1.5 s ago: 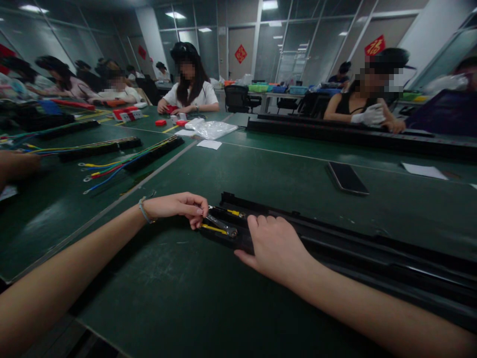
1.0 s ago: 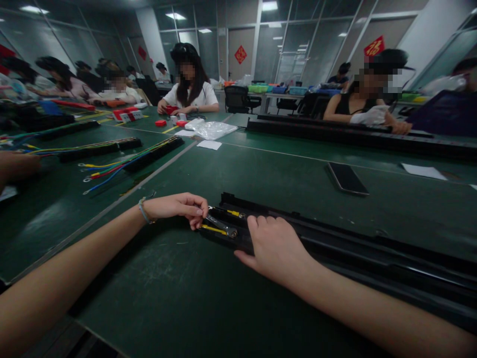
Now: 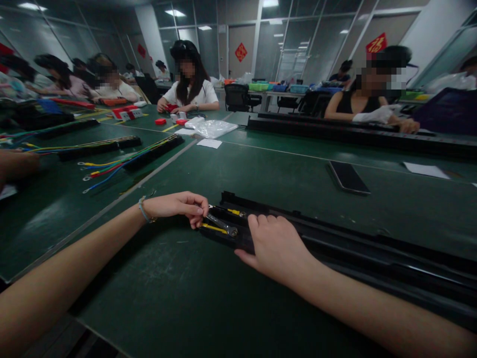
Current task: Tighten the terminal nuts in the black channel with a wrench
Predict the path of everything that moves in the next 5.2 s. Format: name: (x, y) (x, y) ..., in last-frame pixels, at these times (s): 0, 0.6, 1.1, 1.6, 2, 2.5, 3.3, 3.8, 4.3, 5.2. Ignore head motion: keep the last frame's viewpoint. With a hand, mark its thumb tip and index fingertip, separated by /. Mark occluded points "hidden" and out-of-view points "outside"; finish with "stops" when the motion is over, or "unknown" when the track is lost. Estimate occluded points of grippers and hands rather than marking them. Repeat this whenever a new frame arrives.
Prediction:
left hand: (207, 214)/(206, 217) (207, 214)/(206, 218) (207, 214)/(206, 218) (207, 213)/(206, 218) (204, 217)/(206, 217) (203, 213)/(211, 206) (191, 218)/(199, 216) (192, 212)/(209, 206) (188, 216)/(199, 216) (187, 211)/(206, 207)

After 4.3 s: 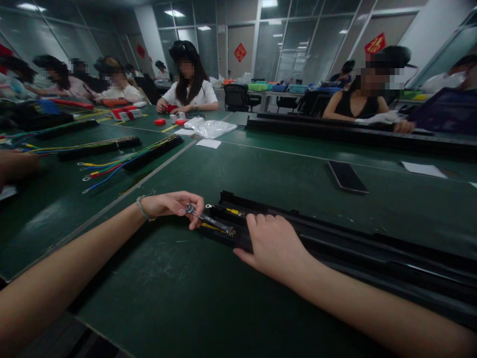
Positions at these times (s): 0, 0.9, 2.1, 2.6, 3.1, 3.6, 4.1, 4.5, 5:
left hand: (186, 215)/(198, 215) (186, 210)/(205, 207) (185, 209)/(206, 209) (184, 210)/(206, 209) (188, 211)/(206, 211) (191, 212)/(206, 212) (191, 212)/(206, 212) (190, 213)/(202, 216) (190, 212)/(207, 210)

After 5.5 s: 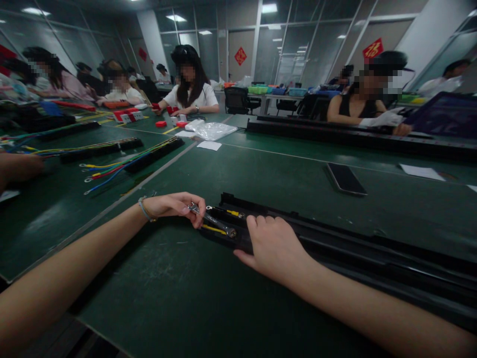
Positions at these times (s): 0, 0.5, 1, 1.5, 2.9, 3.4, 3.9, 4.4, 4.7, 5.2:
left hand: (190, 213)/(202, 216) (192, 213)/(206, 214) (193, 215)/(206, 215) (199, 216)/(208, 216) (191, 212)/(209, 207) (188, 215)/(201, 215) (187, 211)/(206, 208) (186, 213)/(200, 215) (185, 211)/(205, 210) (184, 209)/(208, 206)

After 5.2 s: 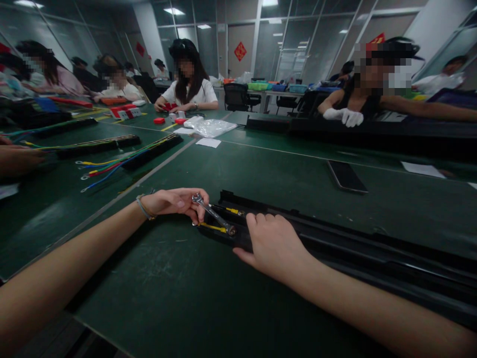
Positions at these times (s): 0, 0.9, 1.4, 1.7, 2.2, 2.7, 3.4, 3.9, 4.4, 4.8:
left hand: (183, 207)/(207, 203) (182, 208)/(205, 204) (179, 214)/(195, 216) (181, 210)/(200, 210) (181, 212)/(196, 215) (182, 208)/(206, 202) (182, 206)/(206, 203) (181, 208)/(192, 213) (182, 204)/(198, 209) (180, 205)/(197, 210)

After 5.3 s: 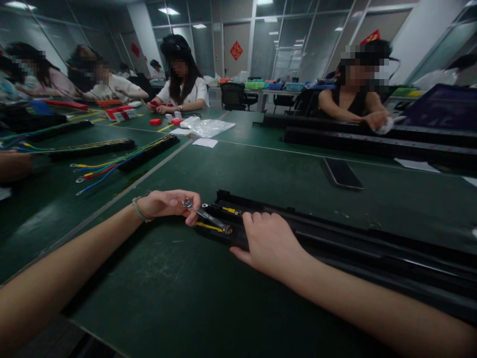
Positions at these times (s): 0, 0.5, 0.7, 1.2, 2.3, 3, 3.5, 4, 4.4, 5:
left hand: (177, 207)/(195, 210) (176, 206)/(204, 203) (176, 206)/(204, 203) (177, 206)/(202, 206) (183, 211)/(203, 211) (192, 213)/(204, 212) (196, 213)/(204, 212) stops

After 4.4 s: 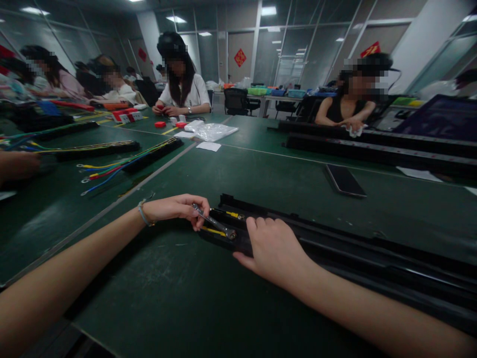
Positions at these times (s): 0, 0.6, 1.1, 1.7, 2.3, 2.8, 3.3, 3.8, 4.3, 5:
left hand: (202, 216)/(207, 216) (203, 215)/(207, 216) (204, 214)/(207, 215) (205, 215)/(207, 216) (206, 215)/(207, 216) (206, 216)/(207, 216) (202, 219)/(207, 217) (201, 219)/(207, 218) (200, 220)/(203, 218) (192, 220)/(193, 217)

